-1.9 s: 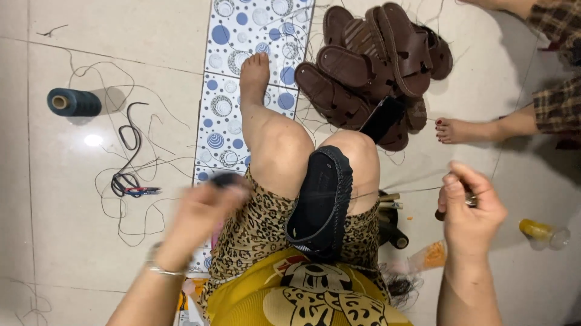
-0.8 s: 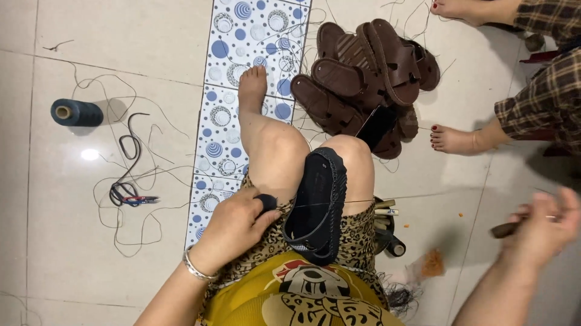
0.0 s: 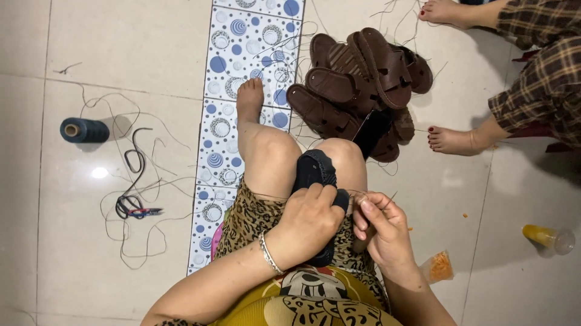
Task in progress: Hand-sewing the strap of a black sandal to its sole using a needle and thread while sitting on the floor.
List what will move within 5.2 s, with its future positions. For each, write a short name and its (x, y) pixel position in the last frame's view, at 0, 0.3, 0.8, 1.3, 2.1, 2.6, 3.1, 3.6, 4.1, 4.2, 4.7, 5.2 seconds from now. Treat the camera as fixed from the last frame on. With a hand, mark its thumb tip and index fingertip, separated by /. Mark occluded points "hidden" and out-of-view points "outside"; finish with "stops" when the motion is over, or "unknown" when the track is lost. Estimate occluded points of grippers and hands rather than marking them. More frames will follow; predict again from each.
wooden-handled sewing awl: (361, 243) (361, 244) (360, 243) (359, 243) (357, 253) (481, 196) (446, 201) (390, 209) (368, 197) (364, 196) (332, 197) (340, 198)
dark sewing thread: (356, 193) (356, 198) (353, 195) (348, 193) (357, 226) (387, 189) (268, 178) (343, 207) (265, 201) (273, 198) (294, 196) (318, 195)
left hand: (334, 213)/(329, 219) (332, 208)/(322, 218) (331, 207)/(325, 216) (300, 199)/(302, 194) (302, 197)/(306, 180) (284, 222)/(267, 234) (172, 115)/(186, 110) (319, 200)/(298, 183) (155, 173)/(147, 167) (220, 171)/(208, 142) (327, 225)/(317, 167) (314, 212)/(320, 200)
right hand: (367, 205)/(362, 202) (362, 204)/(358, 204) (359, 205)/(355, 204) (367, 204)/(362, 204) (360, 242)/(350, 242) (496, 165)/(501, 163) (353, 224)/(348, 220) (361, 198)/(356, 207) (362, 211)/(344, 194) (359, 210)/(340, 194) (335, 198)/(337, 188) (345, 203)/(344, 182)

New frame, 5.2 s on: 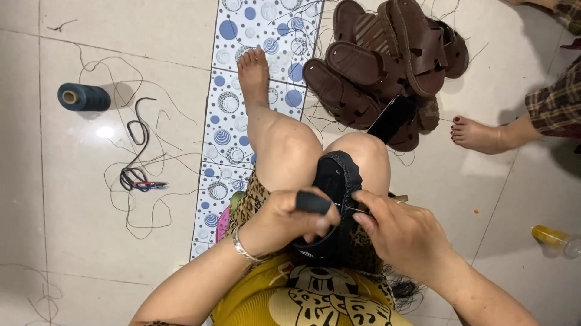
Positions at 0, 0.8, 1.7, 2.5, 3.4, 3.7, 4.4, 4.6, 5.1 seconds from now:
wooden-handled sewing awl: (356, 209) (378, 211) (403, 204) (379, 215) (352, 206) (361, 209) (384, 215) (339, 202) (410, 221)
dark sewing thread: (332, 206) (335, 209) hidden hidden (334, 207) (335, 209) (337, 214) (332, 209) (371, 213)
left hand: (326, 225)/(335, 213) (330, 219)/(333, 190) (335, 211)/(323, 211) (326, 227)/(318, 235) (323, 227)/(329, 216) (333, 212)/(338, 193) (332, 220)/(328, 185) (331, 213)/(323, 183) (335, 206)/(337, 178)
right hand: (361, 214)/(362, 193) (373, 224)/(358, 207) (418, 226)/(406, 189) (377, 224)/(360, 206) (355, 208)/(356, 195) (402, 215)/(395, 189) (378, 221)/(360, 200) (357, 205)/(359, 203) (411, 228)/(401, 210)

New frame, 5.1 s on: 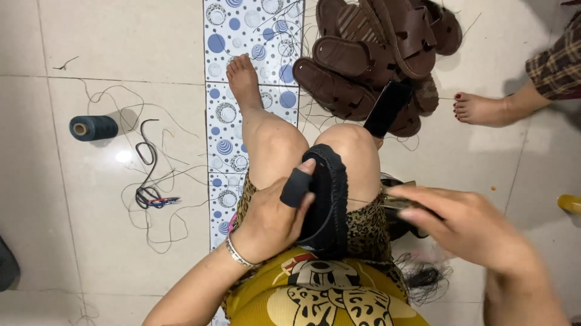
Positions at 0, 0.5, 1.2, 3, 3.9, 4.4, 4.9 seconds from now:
black sandal: (323, 201) (321, 203) (304, 204) (291, 221) (323, 200) (319, 205) (319, 204)
wooden-handled sewing awl: (404, 205) (461, 224) (519, 245) hidden (383, 226) (369, 197) (323, 193)
dark sewing thread: (361, 201) (357, 208) (411, 236) (348, 204) (314, 199) (291, 195) (305, 194)
left hand: (323, 199)/(322, 171) (320, 178)/(314, 188) (290, 182)/(287, 155) (244, 236)/(251, 233) (351, 233)/(336, 224) (278, 175)/(230, 140) (331, 223)/(321, 153)
right hand: (405, 211)/(394, 194) (388, 201)/(388, 213) (566, 228)/(566, 222) (468, 169)/(481, 156) (348, 231)/(339, 222) (365, 212)/(342, 195) (339, 195)/(343, 186)

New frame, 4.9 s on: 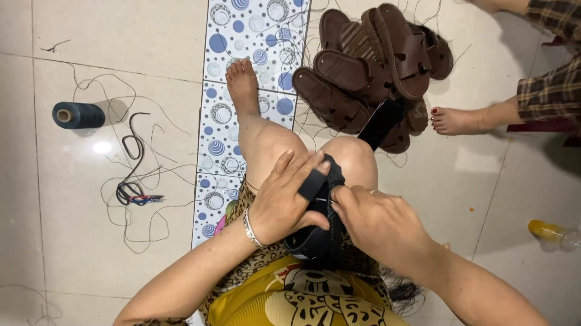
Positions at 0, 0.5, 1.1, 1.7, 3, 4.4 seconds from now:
black sandal: (318, 210) (322, 207) (321, 210) (321, 231) (319, 211) (320, 208)
wooden-handled sewing awl: (325, 200) (336, 202) (389, 235) hidden (383, 233) (341, 199)
dark sewing thread: (305, 200) (318, 200) (355, 213) (337, 246) (305, 156) (253, 186)
left hand: (330, 230)/(326, 161) (317, 206)/(309, 210) (310, 194)/(316, 174) (307, 234)/(315, 216) (287, 135)/(291, 116) (330, 226)/(328, 158)
right hand: (339, 204)/(345, 195) (347, 206)/(347, 183) (423, 244)/(436, 283) (346, 263)/(328, 250) (355, 233)/(350, 228) (352, 200)/(350, 189)

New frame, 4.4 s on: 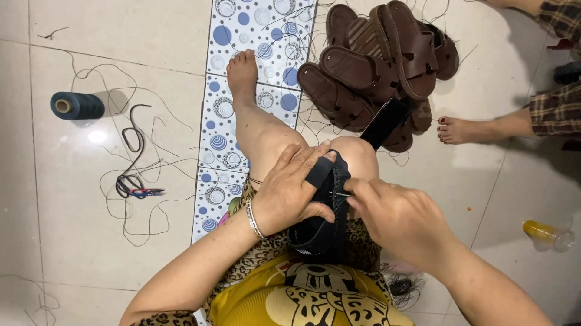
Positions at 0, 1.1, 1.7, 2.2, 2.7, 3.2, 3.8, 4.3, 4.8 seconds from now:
black sandal: (323, 205) (328, 206) (320, 209) (324, 208) (323, 210) (322, 211) (323, 215) (321, 216) (311, 220)
wooden-handled sewing awl: (345, 196) (413, 207) hidden hidden (342, 202) (401, 207) (375, 208) (352, 208) (329, 209)
dark sewing thread: (256, 181) (265, 179) (274, 176) (267, 187) (321, 195) (356, 200) (260, 189) (290, 197) (316, 203)
left hand: (333, 223)/(333, 154) (337, 208)/(313, 213) (225, 148)/(217, 139) (326, 214)/(316, 222) (313, 201)/(320, 188) (310, 196)/(312, 191) (324, 213)/(322, 211) (310, 223)/(305, 226) (295, 204)/(297, 188)
right hand: (356, 197)/(355, 186) (393, 209)/(383, 197) (379, 216)/(364, 196) (362, 215)/(346, 195) (349, 206)/(352, 188) (388, 211)/(381, 181) (378, 223)/(345, 202) (342, 209)/(347, 207) (337, 211)/(342, 191)

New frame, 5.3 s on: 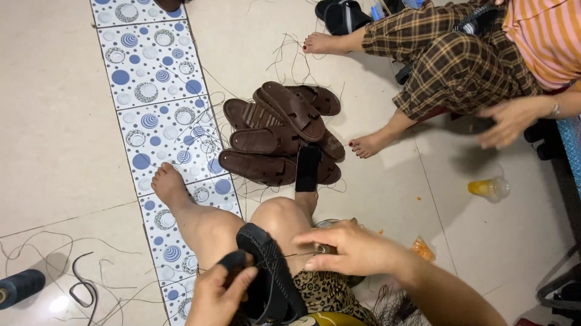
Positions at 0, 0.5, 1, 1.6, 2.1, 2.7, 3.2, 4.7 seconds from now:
black sandal: (269, 274) (266, 263) (269, 262) (265, 260) stops
wooden-handled sewing awl: (321, 248) (312, 249) (354, 200) (398, 149) (318, 241) (311, 205) (305, 229) hidden
dark sewing thread: (292, 254) (254, 254) (213, 253) (325, 195) (200, 248) (291, 233) (242, 259) (284, 239)
left hand: (253, 274)/(250, 263) (257, 250)/(249, 265) (267, 235)/(256, 263) (235, 288)/(220, 309) (82, 242)/(108, 237) (230, 279)/(226, 251) (221, 245)/(190, 218) (258, 248)/(249, 266)
right hand: (309, 266)/(296, 241) (293, 263)/(288, 252) (298, 240)/(312, 253) (381, 140)/(384, 144) (298, 254)/(294, 259) (304, 221)/(284, 187) (311, 240)/(278, 235) (296, 242)/(309, 259)

